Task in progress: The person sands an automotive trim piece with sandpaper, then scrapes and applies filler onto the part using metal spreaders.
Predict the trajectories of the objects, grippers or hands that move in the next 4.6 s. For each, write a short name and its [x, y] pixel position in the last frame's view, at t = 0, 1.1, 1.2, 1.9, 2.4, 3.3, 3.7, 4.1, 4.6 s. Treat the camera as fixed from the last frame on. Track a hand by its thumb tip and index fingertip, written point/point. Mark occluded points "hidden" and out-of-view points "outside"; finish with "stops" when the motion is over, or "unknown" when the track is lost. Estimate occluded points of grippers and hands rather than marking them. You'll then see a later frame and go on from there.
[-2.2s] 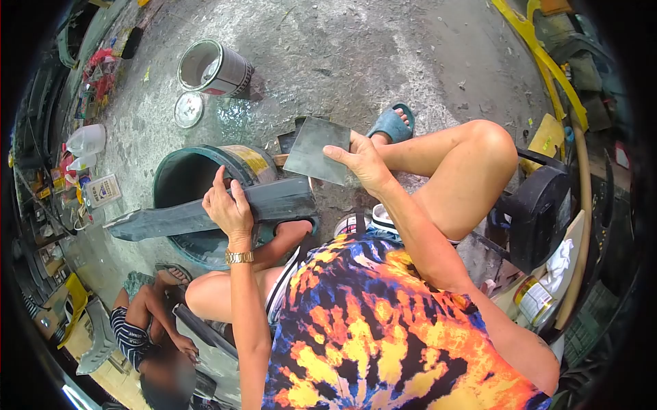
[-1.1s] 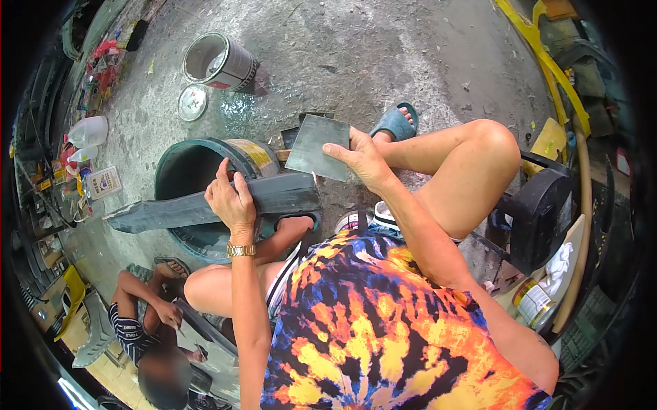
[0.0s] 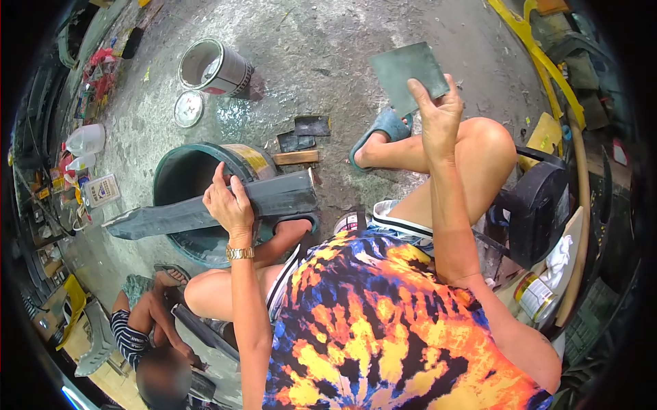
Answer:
square metal spreader: [409, 78] [339, 156] [338, 159] [322, 184] [320, 181] [338, 140] [324, 159] [322, 162] [342, 141]
right hand: [409, 82]/[417, 79] [367, 164]/[349, 153] [366, 164]/[347, 154] [354, 184]/[334, 176] [351, 181]/[332, 174] [350, 148]/[344, 133] [336, 163]/[331, 154] [337, 166]/[330, 157] [350, 147]/[346, 132]

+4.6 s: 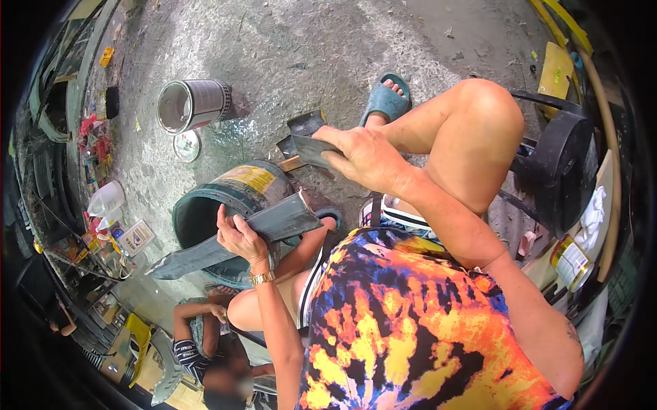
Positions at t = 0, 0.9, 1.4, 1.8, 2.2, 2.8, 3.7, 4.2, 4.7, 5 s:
long dark gray automotive trim piece: [234, 240] [213, 233] [210, 231] [208, 225] [207, 223] [207, 221] [208, 220] [207, 221] [211, 225] [213, 223]
square metal spreader: [318, 152] [330, 144] [335, 206] [327, 210] [320, 222] [318, 221] [323, 241] [332, 220] [347, 190] [336, 203]
left hand: [238, 216]/[221, 205] [247, 224]/[236, 213] [265, 214]/[245, 191] [266, 208]/[252, 192] [267, 207]/[253, 190] [267, 205]/[252, 189] [269, 204]/[253, 188] [267, 203]/[246, 181] [268, 207]/[247, 195] [270, 209]/[252, 195]
right hand: [327, 156]/[319, 141] [344, 155]/[336, 129] [346, 208]/[340, 185] [335, 212]/[328, 193] [332, 225]/[322, 215] [329, 224]/[320, 215] [331, 237]/[317, 236] [348, 221]/[340, 211] [355, 199]/[354, 184] [347, 211]/[335, 197]

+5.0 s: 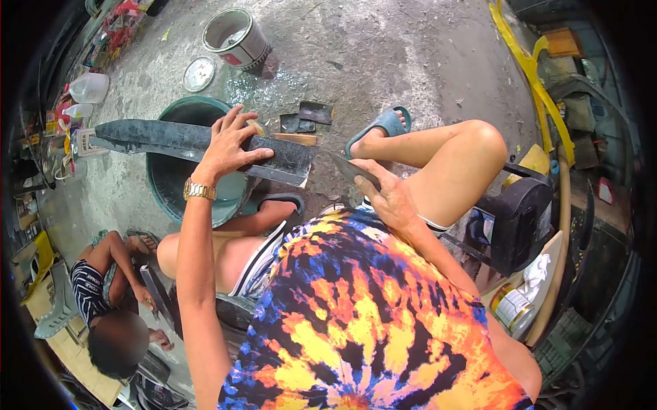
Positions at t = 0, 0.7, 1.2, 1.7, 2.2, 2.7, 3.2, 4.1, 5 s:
long dark gray automotive trim piece: [202, 143] [199, 141] [199, 140] [199, 139] [201, 141] [204, 142] [201, 143] [209, 145] [200, 130]
square metal spreader: [352, 170] [331, 189] [325, 193] [378, 143] [366, 154] [338, 157] [325, 159] [361, 147] [364, 156]
right hand: [358, 182]/[354, 164] [343, 211]/[320, 190] [339, 212]/[314, 192] [381, 143]/[376, 133] [369, 152]/[367, 141] [341, 152]/[343, 141] [326, 154]/[332, 139] [366, 151]/[370, 137] [368, 167]/[363, 150]

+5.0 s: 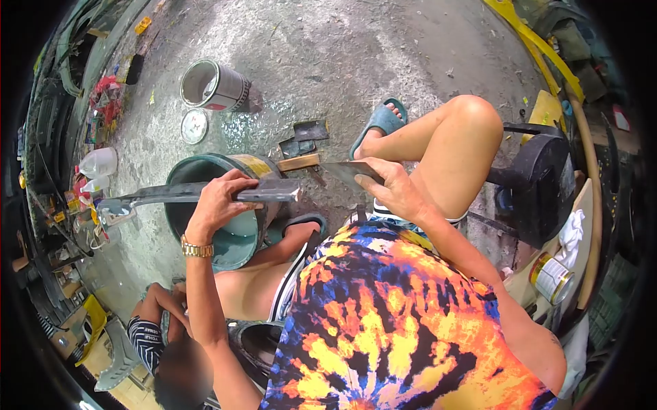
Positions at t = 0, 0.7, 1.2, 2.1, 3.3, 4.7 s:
long dark gray automotive trim piece: [200, 192] [211, 202] [210, 205] hidden [193, 201] [197, 200]
square metal spreader: [352, 172] [333, 207] [337, 200] [336, 216] [210, 141] [352, 164]
right hand: [358, 182]/[351, 166] [348, 214]/[336, 202] [342, 198]/[342, 187] [339, 205]/[340, 201] [224, 137]/[218, 129] [354, 167]/[344, 157]

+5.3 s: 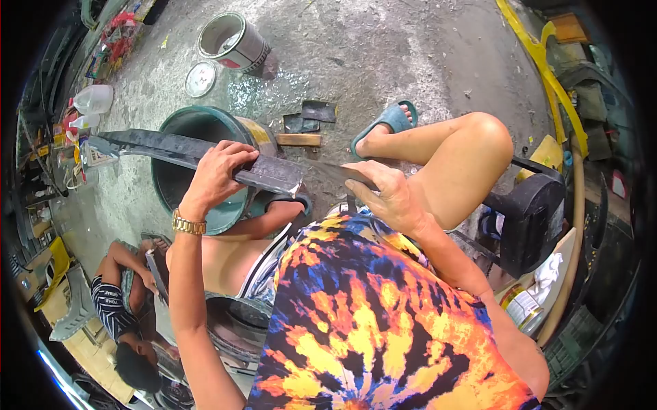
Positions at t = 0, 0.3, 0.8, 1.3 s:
square metal spreader: [344, 174] [325, 191] [306, 209] [305, 207]
right hand: [350, 185]/[345, 167] [337, 202]/[329, 185] [327, 219]/[309, 202] [325, 216]/[308, 200]

